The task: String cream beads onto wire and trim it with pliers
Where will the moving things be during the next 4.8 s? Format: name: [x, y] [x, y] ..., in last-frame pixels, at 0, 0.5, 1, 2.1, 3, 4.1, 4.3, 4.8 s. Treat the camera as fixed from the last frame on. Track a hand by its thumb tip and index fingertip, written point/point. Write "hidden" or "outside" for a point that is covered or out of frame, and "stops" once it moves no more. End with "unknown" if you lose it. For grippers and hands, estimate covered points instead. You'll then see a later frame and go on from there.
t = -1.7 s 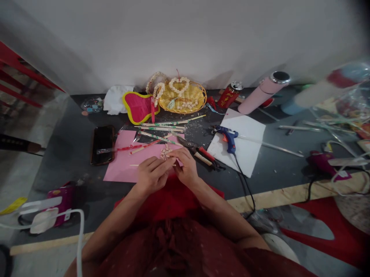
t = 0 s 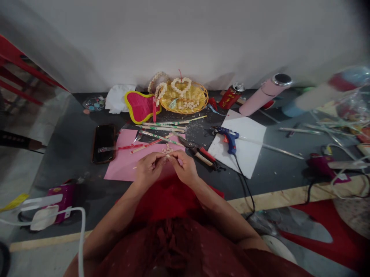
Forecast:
pliers with cream and black handles: [192, 148] [192, 148] [192, 148] [192, 148] [192, 149] [177, 149] [172, 146] [174, 149]
small cream craft piece: [168, 155] [167, 156] [167, 156] [162, 154] hidden [150, 136] [153, 136] [160, 140]
left hand: [164, 159]/[166, 157] [164, 160]/[165, 158] [164, 160]/[166, 158] [160, 156]/[161, 156] [159, 154]/[160, 153] [150, 137]/[152, 139] [153, 137]/[154, 139] [162, 141]/[163, 145]
right hand: [170, 158]/[168, 158] [170, 159]/[167, 159] [170, 159]/[167, 159] [174, 155]/[170, 154] [196, 156]/[195, 150] [178, 158]/[173, 155] [177, 159]/[173, 152] [177, 158]/[174, 151]

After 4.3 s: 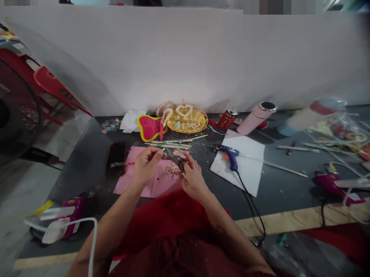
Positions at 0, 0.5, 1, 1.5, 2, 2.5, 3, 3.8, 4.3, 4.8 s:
small cream craft piece: [162, 152] [168, 156] [169, 156] [170, 161] stops
left hand: [162, 152]/[163, 154] [170, 157]/[170, 160] [172, 160]/[172, 163] [172, 165]/[174, 168] [170, 166]/[174, 169] [170, 166]/[173, 167] [172, 167]/[174, 172] [172, 167]/[170, 171] [173, 167]/[172, 171] [171, 164]/[173, 166]
right hand: [182, 174]/[178, 167] [182, 173]/[179, 167] [178, 172]/[184, 155] [186, 177]/[181, 161] [183, 176]/[180, 158] [184, 178]/[181, 161] [184, 178]/[179, 159] [183, 176]/[180, 156] [183, 177]/[179, 158] [180, 174]/[182, 159]

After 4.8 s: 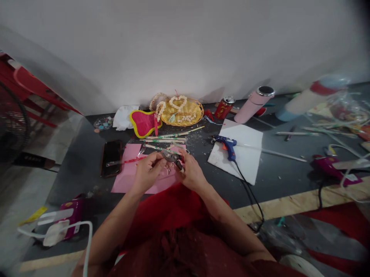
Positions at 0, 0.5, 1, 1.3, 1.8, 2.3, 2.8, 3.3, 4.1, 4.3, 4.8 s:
right hand: [177, 168]/[177, 153] [183, 174]/[174, 162] [179, 172]/[174, 160] [175, 169]/[178, 150] [180, 172]/[177, 153] [179, 170]/[177, 149] [180, 172]/[175, 152] [179, 169]/[177, 150] [180, 170]/[176, 153] [178, 169]/[176, 150] [180, 172]/[175, 153]

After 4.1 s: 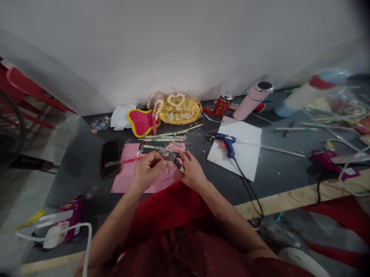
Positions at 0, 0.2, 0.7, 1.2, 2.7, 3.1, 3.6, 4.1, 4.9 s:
pliers with cream and black handles: [175, 158] [175, 158] [175, 159] [174, 159] [174, 158] [174, 159] [174, 159] [185, 151] [187, 155]
small cream craft piece: [162, 157] [162, 156] [161, 157] [160, 157] hidden hidden hidden hidden [170, 163]
left hand: [166, 160]/[166, 162] [165, 160]/[166, 161] [165, 160]/[165, 163] [164, 159]/[165, 165] [162, 160]/[164, 159] [162, 160]/[165, 164] [160, 161]/[162, 164] [148, 158]/[150, 155] [168, 167]/[169, 164]
right hand: [179, 169]/[175, 152] [178, 168]/[175, 149] [180, 170]/[174, 152] [178, 169]/[175, 149] [180, 169]/[175, 151] [180, 170]/[174, 152] [179, 168]/[174, 150] [185, 159]/[188, 144] [173, 167]/[170, 164]

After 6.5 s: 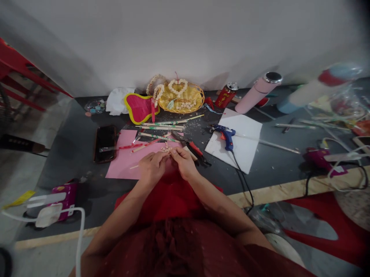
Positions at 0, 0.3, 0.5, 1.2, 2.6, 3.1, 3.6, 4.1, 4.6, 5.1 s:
left hand: [167, 156]/[169, 154] [168, 157]/[171, 156] [165, 155]/[166, 153] [161, 153]/[162, 151] [157, 150]/[157, 147] [157, 152]/[158, 149] [157, 152]/[158, 150] [160, 154]/[164, 151] [164, 155]/[166, 154] [163, 156]/[165, 155]
right hand: [171, 150]/[172, 156] [173, 149]/[174, 156] [173, 149]/[171, 155] [173, 153]/[167, 148] [169, 155]/[166, 153] [172, 151]/[172, 156] [177, 156]/[170, 153] [174, 153]/[170, 152] [171, 156]/[169, 151] [168, 156]/[166, 154]

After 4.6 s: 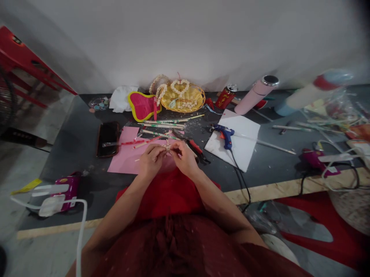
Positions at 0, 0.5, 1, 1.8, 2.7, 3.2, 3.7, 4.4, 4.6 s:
right hand: [172, 152]/[170, 147] [169, 152]/[167, 150] [170, 152]/[167, 152] [169, 152]/[167, 152] [172, 150]/[168, 147] [173, 152]/[169, 151] [176, 158]/[176, 159] [169, 149]/[169, 152] [170, 149]/[169, 151]

